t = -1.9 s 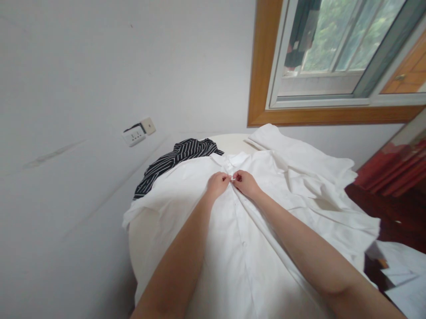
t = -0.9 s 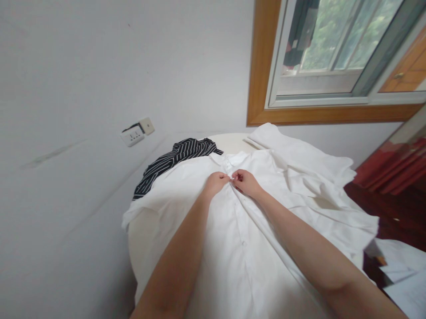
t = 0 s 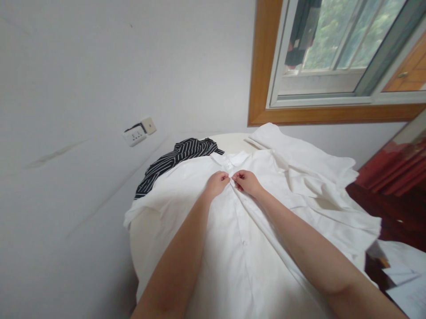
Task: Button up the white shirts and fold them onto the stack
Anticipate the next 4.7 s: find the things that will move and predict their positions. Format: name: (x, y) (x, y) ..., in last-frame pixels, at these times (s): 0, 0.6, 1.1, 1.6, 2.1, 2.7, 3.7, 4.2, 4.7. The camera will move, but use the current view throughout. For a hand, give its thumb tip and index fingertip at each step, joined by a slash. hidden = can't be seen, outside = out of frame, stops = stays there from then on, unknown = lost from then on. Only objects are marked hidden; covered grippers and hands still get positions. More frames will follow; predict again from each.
left hand: (228, 179)/(228, 182) (228, 179)/(229, 182) (229, 180)/(229, 180) (226, 175)/(228, 170) (228, 178)/(230, 170) (225, 177)/(227, 167) (233, 201)/(236, 204) (239, 206)/(237, 204) (237, 204)/(236, 208)
right hand: (233, 178)/(234, 180) (234, 177)/(234, 181) (236, 178)/(235, 181) (242, 173)/(240, 173) (233, 180)/(235, 171) (234, 183)/(232, 173) (249, 205)/(250, 209) (249, 205)/(248, 208) (245, 205)/(246, 209)

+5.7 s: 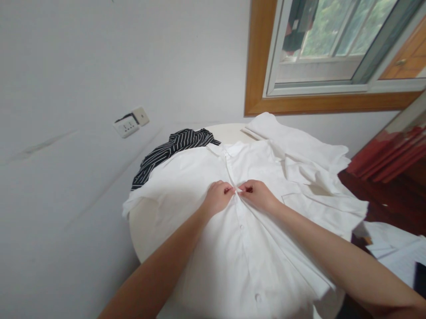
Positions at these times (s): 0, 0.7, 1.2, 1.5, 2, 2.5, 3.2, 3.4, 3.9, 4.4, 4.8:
right hand: (241, 193)/(239, 198) (241, 194)/(237, 196) (243, 194)/(238, 199) (243, 193)/(236, 195) (241, 192)/(235, 196) (238, 194)/(235, 197) (239, 193)/(235, 195) (239, 187)/(239, 193) (232, 186)/(237, 194) stops

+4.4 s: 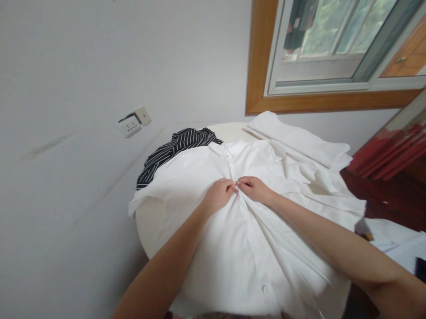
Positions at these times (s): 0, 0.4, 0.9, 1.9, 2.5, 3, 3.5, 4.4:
white button-up shirt: (243, 212) (243, 212) (243, 213) (244, 213) (242, 212) (242, 211) (240, 209) (236, 195)
left hand: (232, 186)/(235, 192) (233, 187)/(236, 194) (236, 188)/(234, 194) (237, 190)/(234, 194) (224, 179)/(225, 170) (225, 180)/(223, 169) (200, 155)/(199, 149) (189, 130)/(189, 128)
right hand: (238, 184)/(243, 192) (238, 185)/(243, 192) (238, 186)/(241, 192) (237, 185)/(246, 194) (245, 177)/(246, 167) (246, 180)/(247, 167) (254, 154)/(253, 151) (254, 123)/(252, 121)

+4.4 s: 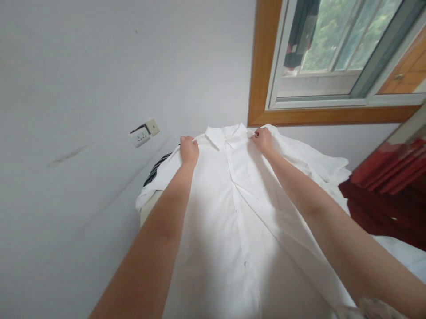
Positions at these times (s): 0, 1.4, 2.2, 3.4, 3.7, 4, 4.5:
left hand: (195, 141)/(195, 140) (239, 215)/(237, 213) (240, 214)/(235, 219) (243, 215)/(238, 221) (240, 218)/(236, 223) (238, 216)/(234, 223) (240, 214)/(233, 220)
right hand: (256, 136)/(254, 135) (248, 216)/(242, 212) (246, 210)/(246, 212) (244, 216)/(241, 215) (243, 215)/(241, 215) (239, 215)/(240, 215) (239, 215)/(242, 216)

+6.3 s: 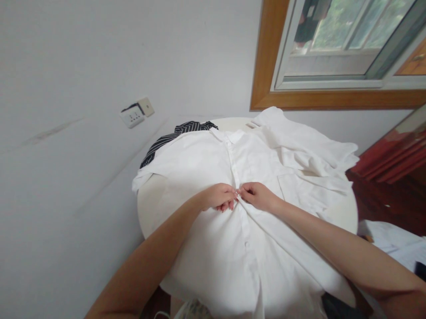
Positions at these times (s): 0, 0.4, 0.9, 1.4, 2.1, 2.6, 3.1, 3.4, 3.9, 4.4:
white button-up shirt: (240, 195) (240, 195) (240, 199) (242, 199) (248, 208) (246, 210) stops
left hand: (239, 198)/(233, 204) (241, 202)/(235, 202) (233, 179)/(236, 172) (240, 191)/(242, 177) (248, 207)/(249, 200) (251, 253)/(246, 249) (251, 249)/(247, 247) (249, 249)/(246, 255) (250, 252)/(246, 259) (248, 252)/(246, 263)
right hand: (240, 193)/(245, 201) (241, 195)/(246, 201) (246, 201)/(242, 204) (253, 206)/(260, 211) (277, 237)/(276, 237) (272, 248)/(270, 245) (264, 253)/(256, 253) (262, 251)/(256, 252) (256, 252)/(252, 250) (258, 257)/(249, 251)

